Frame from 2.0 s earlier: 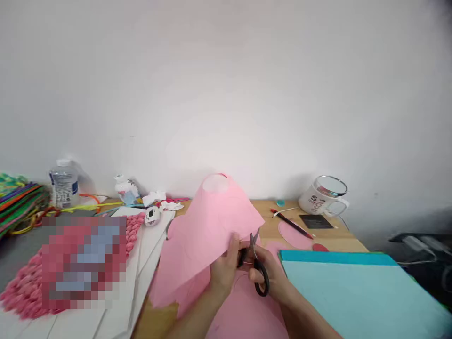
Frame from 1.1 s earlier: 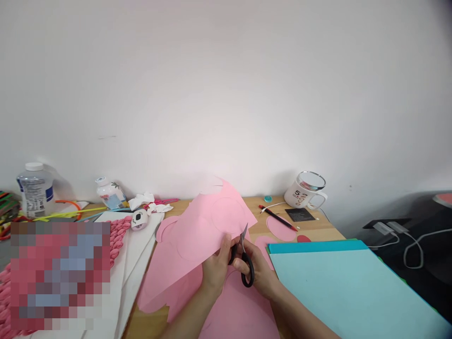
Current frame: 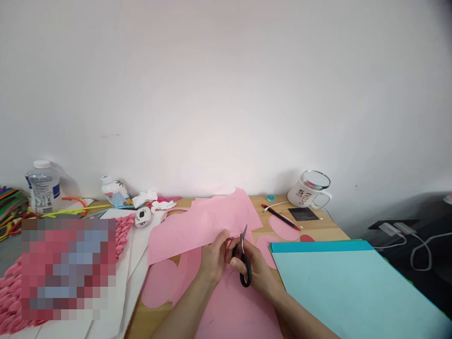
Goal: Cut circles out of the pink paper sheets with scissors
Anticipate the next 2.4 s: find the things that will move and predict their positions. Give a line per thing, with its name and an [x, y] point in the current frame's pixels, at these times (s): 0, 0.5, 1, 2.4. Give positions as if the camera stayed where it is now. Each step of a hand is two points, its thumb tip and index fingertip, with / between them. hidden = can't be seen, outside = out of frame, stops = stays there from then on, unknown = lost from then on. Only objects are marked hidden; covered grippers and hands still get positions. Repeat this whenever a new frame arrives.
left hand: [231, 230]/[229, 238] [231, 228]/[227, 233] [231, 232]/[229, 232] [239, 238]/[236, 237]
right hand: [231, 261]/[232, 259] [231, 260]/[231, 258] [232, 251]/[231, 255] [234, 244]/[238, 254]

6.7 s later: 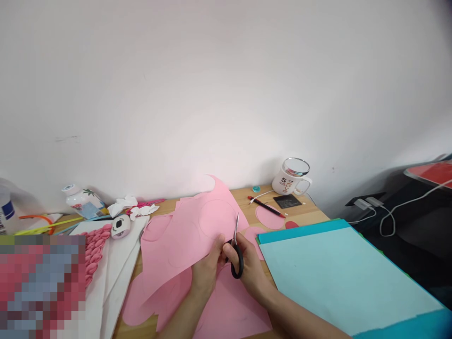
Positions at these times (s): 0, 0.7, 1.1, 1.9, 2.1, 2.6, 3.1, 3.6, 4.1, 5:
right hand: [218, 243]/[231, 255] [216, 249]/[230, 258] [217, 248]/[226, 246] [218, 246]/[228, 251] [218, 247]/[227, 251] [216, 249]/[224, 254] [216, 251]/[226, 256] [217, 250]/[228, 258] [217, 251]/[230, 255] [216, 250]/[226, 243]

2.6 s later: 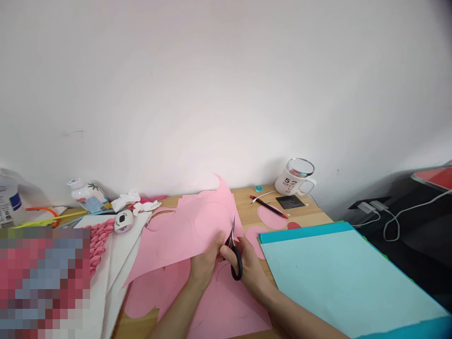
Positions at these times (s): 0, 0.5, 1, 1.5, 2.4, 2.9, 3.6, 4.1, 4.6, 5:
pink paper sheet with traced circles: [189, 229] [189, 229] [188, 229] [189, 229] [189, 227] [188, 226] [189, 224] [189, 223] [191, 221] [198, 221]
right hand: [217, 247]/[225, 252] [218, 248]/[227, 254] [218, 248]/[229, 256] [219, 248]/[231, 253] [218, 248]/[228, 241] [218, 247]/[227, 242] [220, 247]/[229, 244] [218, 249]/[230, 248] [220, 247]/[226, 242] [220, 246]/[226, 243]

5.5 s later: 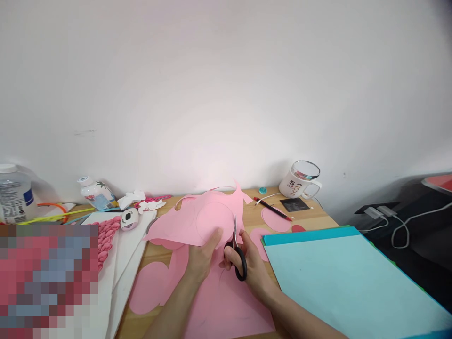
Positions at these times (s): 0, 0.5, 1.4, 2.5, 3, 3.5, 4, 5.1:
left hand: [223, 231]/[216, 225] [221, 229]/[216, 226] [228, 233]/[223, 240] [226, 232]/[219, 227] [225, 232]/[218, 223] [225, 233]/[220, 229] [224, 232]/[221, 227] [217, 225]/[214, 226]
right hand: [222, 247]/[229, 241] [222, 248]/[230, 241] [220, 250]/[231, 240] [222, 248]/[230, 237] [225, 248]/[228, 239] [225, 247]/[232, 250] [224, 248]/[231, 250] [221, 250]/[232, 246]

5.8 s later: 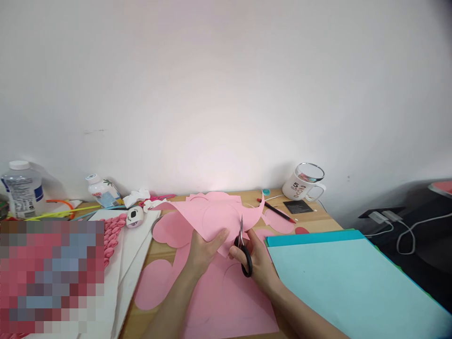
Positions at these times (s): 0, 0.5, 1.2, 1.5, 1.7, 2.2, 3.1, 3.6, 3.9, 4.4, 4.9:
pink paper sheet with traced circles: [215, 218] [215, 218] [215, 217] [223, 216] [224, 215] [221, 216] stops
left hand: [229, 229]/[226, 224] [229, 229]/[226, 230] [227, 229]/[226, 224] [223, 225]/[220, 222] [224, 225]/[219, 222] [224, 223]/[222, 218] [229, 230]/[226, 220] [230, 230]/[226, 220] [229, 230]/[225, 225] [228, 227]/[224, 229] [229, 229]/[227, 235]
right hand: [229, 246]/[233, 231] [228, 246]/[234, 233] [228, 246]/[232, 232] [229, 248]/[241, 242] [228, 248]/[243, 245] [225, 250]/[234, 233] [226, 256]/[234, 244] [226, 252]/[232, 240] [227, 252]/[232, 240] [226, 252]/[235, 243] [226, 253]/[234, 245]

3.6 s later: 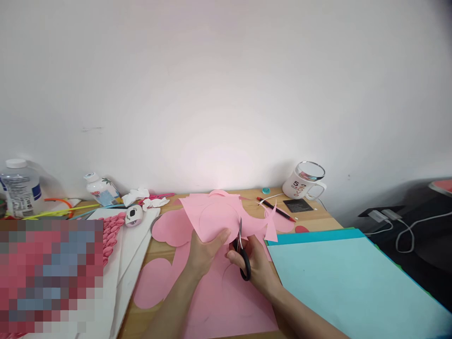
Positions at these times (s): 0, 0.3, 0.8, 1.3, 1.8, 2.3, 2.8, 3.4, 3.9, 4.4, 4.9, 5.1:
left hand: [229, 229]/[225, 219] [228, 229]/[225, 224] [227, 226]/[224, 228] [229, 228]/[226, 234] [230, 229]/[228, 225] [229, 229]/[228, 228] [229, 229]/[227, 233] [229, 230]/[225, 221] [229, 230]/[224, 217] [229, 230]/[226, 224] [229, 230]/[226, 233] [230, 232]/[228, 227]
right hand: [225, 251]/[231, 239] [226, 252]/[232, 239] [225, 251]/[234, 242] [225, 252]/[233, 244] [224, 253]/[233, 246] [224, 252]/[232, 240] [225, 250]/[234, 241] [222, 252]/[238, 256] [223, 251]/[242, 255] [223, 252]/[244, 261] [226, 251]/[237, 261] [226, 248]/[233, 240]

